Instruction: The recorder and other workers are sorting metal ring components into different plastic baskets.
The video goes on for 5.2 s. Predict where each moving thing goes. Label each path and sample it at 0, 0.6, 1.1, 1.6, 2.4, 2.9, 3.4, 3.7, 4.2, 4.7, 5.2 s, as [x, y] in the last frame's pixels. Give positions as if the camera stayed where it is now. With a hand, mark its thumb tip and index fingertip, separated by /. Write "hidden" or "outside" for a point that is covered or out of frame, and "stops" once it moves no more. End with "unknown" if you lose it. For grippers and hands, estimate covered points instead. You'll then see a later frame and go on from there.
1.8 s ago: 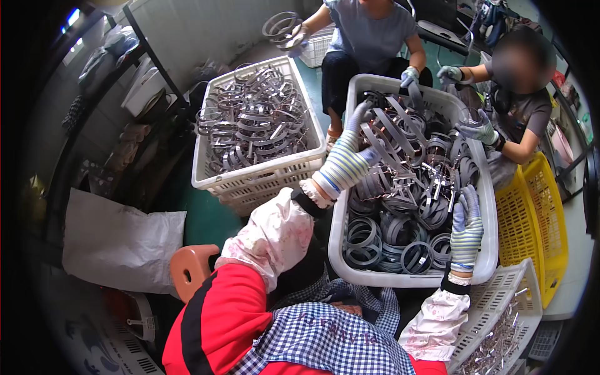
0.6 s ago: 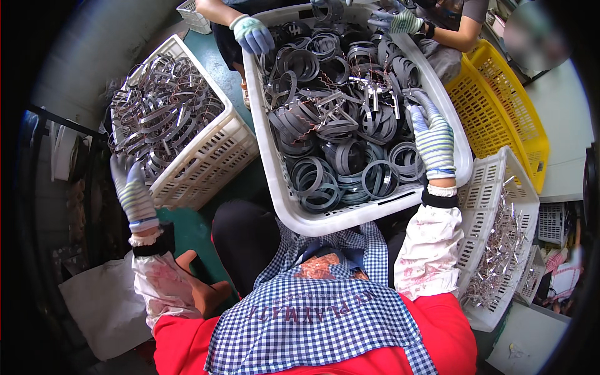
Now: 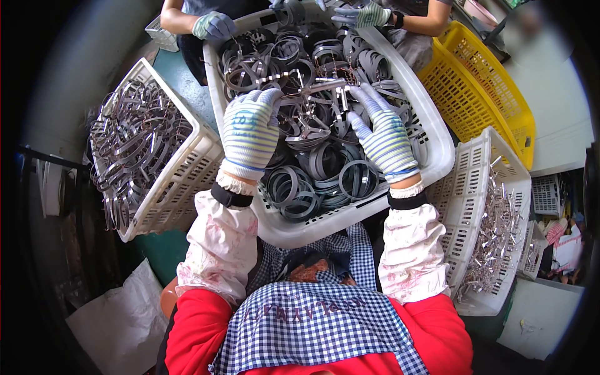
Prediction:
metal holder with stem and wavy prongs: [298, 114] [302, 113] [298, 118] [323, 143] [303, 140] [319, 124] [304, 120] [300, 113] [296, 119] [271, 103] [272, 103]
gray metal ring: hidden hidden [359, 179] [374, 127] [311, 106] [313, 107] [307, 119] [303, 105] [297, 108] [269, 97] [270, 96]
left hand: [276, 103]/[281, 94] [313, 124]/[275, 77] [308, 109]/[281, 75] [336, 152]/[335, 99] [288, 101]/[302, 105] [300, 121]/[308, 89] [302, 113]/[315, 113] [287, 105]/[311, 104] [280, 104]/[301, 110] [254, 96]/[249, 86] [258, 95]/[255, 82]
right hand: [352, 115]/[356, 88] [327, 137]/[324, 131] [364, 166]/[361, 162] [367, 99]/[353, 89] [318, 162]/[336, 88] [342, 133]/[345, 89] [316, 144]/[316, 108] [318, 139]/[332, 87] [327, 126]/[328, 99] [319, 143]/[318, 129] [322, 152]/[326, 137]

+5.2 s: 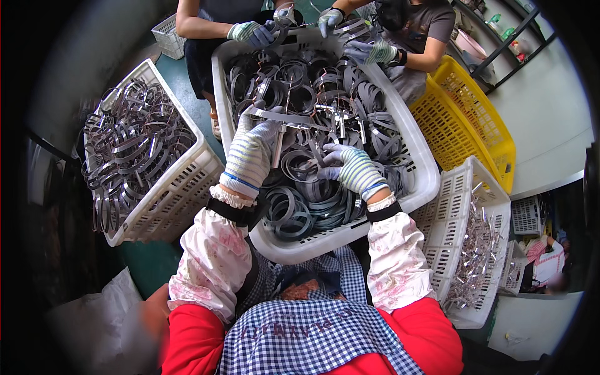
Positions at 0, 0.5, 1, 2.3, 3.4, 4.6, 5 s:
metal holder with stem and wavy prongs: [283, 125] [295, 132] [320, 147] [330, 157] [331, 153] [330, 167] [315, 145]
gray metal ring: [282, 118] [296, 127] [313, 146] [324, 159] [326, 158] [327, 169] [314, 144]
gray metal ring: [315, 155] [388, 138] [397, 137] [368, 135] [366, 133] [353, 162] [334, 126]
left hand: [272, 116]/[269, 103] [287, 124]/[278, 105] [308, 152]/[301, 102] [322, 162]/[326, 123] [309, 159]/[332, 130] [323, 172]/[331, 126] [314, 146]/[301, 112]
right hand: [321, 175]/[324, 162] [378, 147]/[379, 149] [390, 145]/[390, 141] [400, 130]/[377, 131] [404, 129]/[381, 132] [361, 155]/[341, 140] [347, 153]/[342, 130]

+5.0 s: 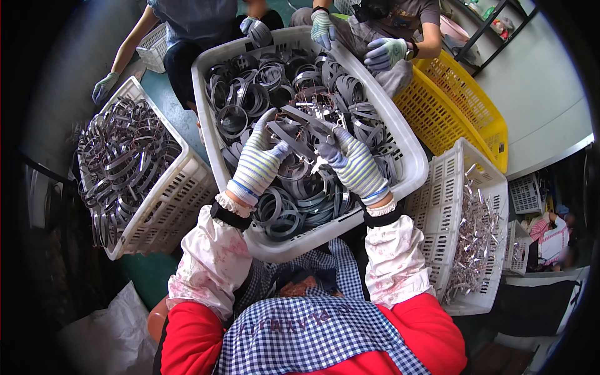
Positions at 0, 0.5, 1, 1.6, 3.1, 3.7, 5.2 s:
metal holder with stem and wavy prongs: [292, 142] [279, 134] [270, 131] [256, 128] [291, 151] [300, 150] [280, 123]
gray metal ring: [292, 142] [277, 130] [271, 127] [254, 122] [288, 152] [296, 152] [274, 130]
gray metal ring: [307, 122] [289, 112] [281, 108] [263, 102] [304, 136] [313, 139] [287, 110]
gray metal ring: hidden hidden hidden [297, 179] [360, 123] [343, 136] [304, 94]
left hand: [290, 144]/[276, 112] [273, 129]/[278, 117] [268, 129]/[264, 110] [248, 124]/[250, 108] [286, 154]/[275, 112] [289, 154]/[286, 111] [269, 131]/[257, 98]
right hand: [322, 146]/[316, 125] [338, 141]/[336, 136] [277, 201]/[272, 193] [299, 161]/[302, 154] [377, 120]/[378, 112] [341, 125]/[340, 113] [336, 136]/[335, 115]

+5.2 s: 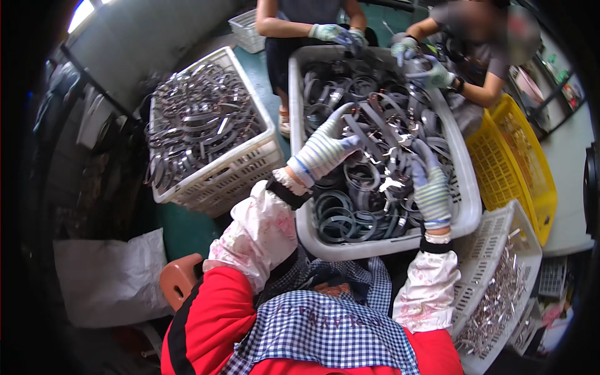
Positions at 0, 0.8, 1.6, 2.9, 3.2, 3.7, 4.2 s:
metal holder with stem and wavy prongs: [370, 134] [190, 97] hidden hidden hidden hidden hidden
metal holder with stem and wavy prongs: hidden hidden [392, 188] [394, 183] [398, 175] [352, 208] [353, 162]
gray metal ring: hidden hidden [446, 161] [410, 157] [420, 147] [463, 163] [364, 204]
left hand: [361, 137]/[354, 104] [183, 107]/[175, 93] [392, 177]/[376, 130] [383, 176]/[398, 158] [375, 179]/[411, 161] [379, 188]/[403, 173] [344, 151]/[340, 129]
right hand: [414, 161]/[417, 142] [420, 160]/[421, 147] [445, 151]/[441, 150] [423, 158]/[428, 131] [442, 160]/[447, 131] [469, 161]/[475, 151] [373, 180]/[366, 162]

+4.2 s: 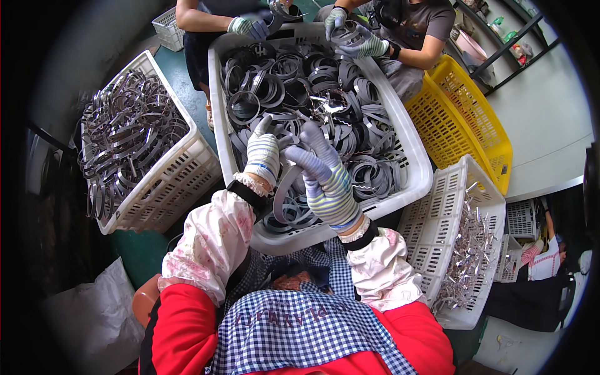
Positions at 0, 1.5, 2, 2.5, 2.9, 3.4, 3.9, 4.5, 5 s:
metal holder with stem and wavy prongs: [286, 145] [322, 152] [316, 157] [294, 145] [293, 142] [286, 138] [285, 137] [281, 140] [272, 131]
gray metal ring: [298, 192] [375, 132] [326, 153] [305, 124] [299, 136] [290, 126] [285, 128] [287, 134] [272, 133]
left hand: [273, 136]/[267, 113] [322, 167]/[314, 121] [320, 185]/[327, 125] [272, 117]/[298, 122] [261, 102]/[296, 114] [261, 104]/[302, 119] [254, 107]/[301, 117] [245, 106]/[294, 113] [226, 99]/[277, 98]
right hand: [305, 164]/[292, 146] [373, 123]/[364, 115] [331, 140]/[324, 129] [306, 177]/[326, 114] [309, 157]/[313, 129] [307, 159]/[314, 117] [307, 155]/[313, 126] [302, 161]/[308, 127] [305, 150]/[311, 131]

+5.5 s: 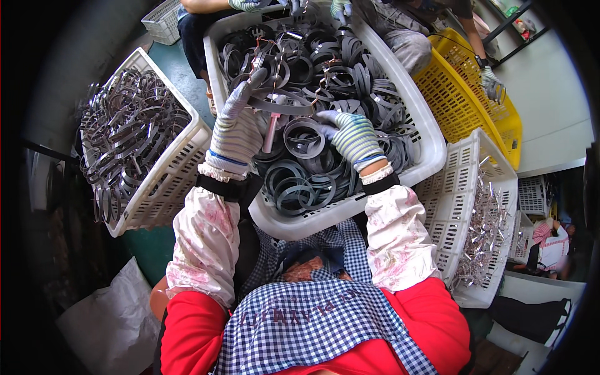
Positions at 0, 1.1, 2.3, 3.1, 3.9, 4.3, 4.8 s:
metal holder with stem and wavy prongs: [277, 107] [316, 133] [299, 120] [269, 100] [329, 131] stops
gray metal ring: [279, 106] [311, 135] [302, 118] [272, 95] [324, 134] stops
gray metal ring: [304, 138] [332, 127] [309, 93] [271, 71] [344, 129] stops
gray metal ring: hidden hidden hidden [316, 148] [370, 122] [366, 124] [359, 126]
left hand: [242, 87]/[266, 73] [334, 157]/[321, 94] [275, 87]/[289, 80] [231, 81]/[254, 73] [340, 160]/[333, 106] stops
right hand: [320, 126]/[323, 113] [333, 123]/[328, 102] [336, 116]/[332, 103] [312, 138]/[311, 128] [363, 101]/[354, 90] [359, 99]/[354, 82] [352, 103]/[344, 88]

